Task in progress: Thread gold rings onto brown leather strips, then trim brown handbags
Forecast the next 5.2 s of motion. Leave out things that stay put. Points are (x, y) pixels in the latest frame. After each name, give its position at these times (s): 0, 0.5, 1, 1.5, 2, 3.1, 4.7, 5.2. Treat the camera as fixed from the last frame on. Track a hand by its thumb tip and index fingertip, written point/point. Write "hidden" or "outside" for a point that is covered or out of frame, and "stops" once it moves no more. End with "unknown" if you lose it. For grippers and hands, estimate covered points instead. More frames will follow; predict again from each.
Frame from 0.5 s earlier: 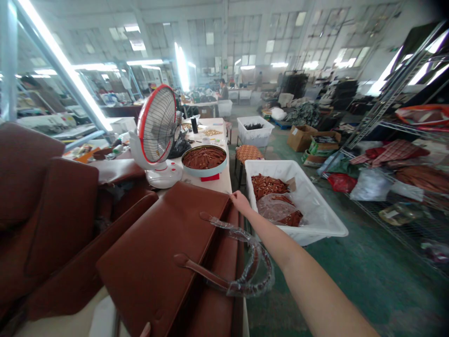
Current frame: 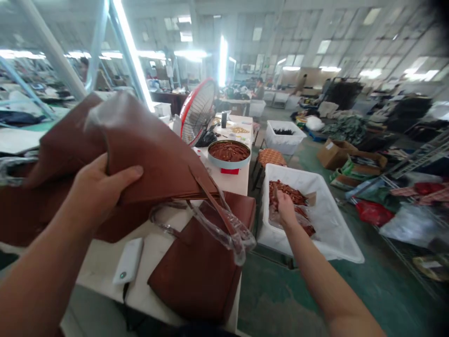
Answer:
brown leather handbag: (151, 157) (220, 233) (213, 233) (213, 229) (212, 232) (217, 222) (79, 269) outside
small metal thread snips: (276, 192) (327, 253) (198, 263) (195, 274) (194, 258) (161, 217) hidden (229, 244)
left hand: (141, 165)/(138, 157) (203, 301)/(215, 282) (193, 286)/(192, 274) (185, 273)/(188, 276) (182, 263)/(185, 269) (150, 225)/(150, 224) (137, 232)/(147, 234) unknown
right hand: (278, 189)/(276, 197) (335, 255)/(327, 233) (204, 269)/(206, 267) (198, 277)/(202, 272) (200, 264)/(202, 260) (164, 218)/(167, 216) unknown

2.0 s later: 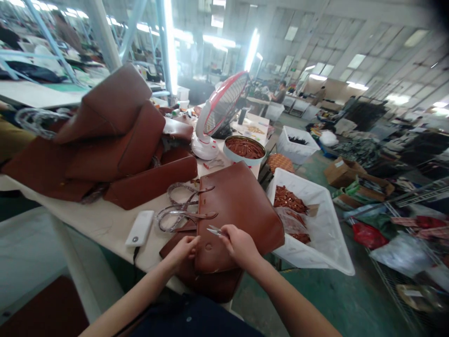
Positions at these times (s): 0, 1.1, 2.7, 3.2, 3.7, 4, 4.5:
brown leather handbag: (236, 212) (246, 217) (225, 195) (137, 254) (48, 313) stops
brown leather handbag: (209, 281) (209, 281) (209, 281) (209, 281) (209, 281) (230, 233) (226, 232)
small metal thread snips: (215, 231) (181, 192) hidden (246, 226) (198, 249) (191, 247) (193, 239)
left hand: (202, 234)/(201, 241) (169, 198)/(167, 197) (178, 195)/(186, 199) unknown
right hand: (221, 237)/(221, 234) (183, 194)/(186, 193) unknown

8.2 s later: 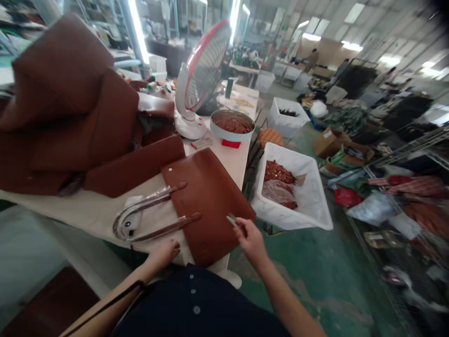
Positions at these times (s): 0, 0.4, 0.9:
small metal thread snips: (233, 222) (213, 245) (208, 249)
left hand: (183, 248)/(179, 250) (203, 252)/(200, 250) (201, 245)/(198, 249)
right hand: (239, 229)/(238, 222) (218, 250)/(217, 246) (212, 253)/(211, 253)

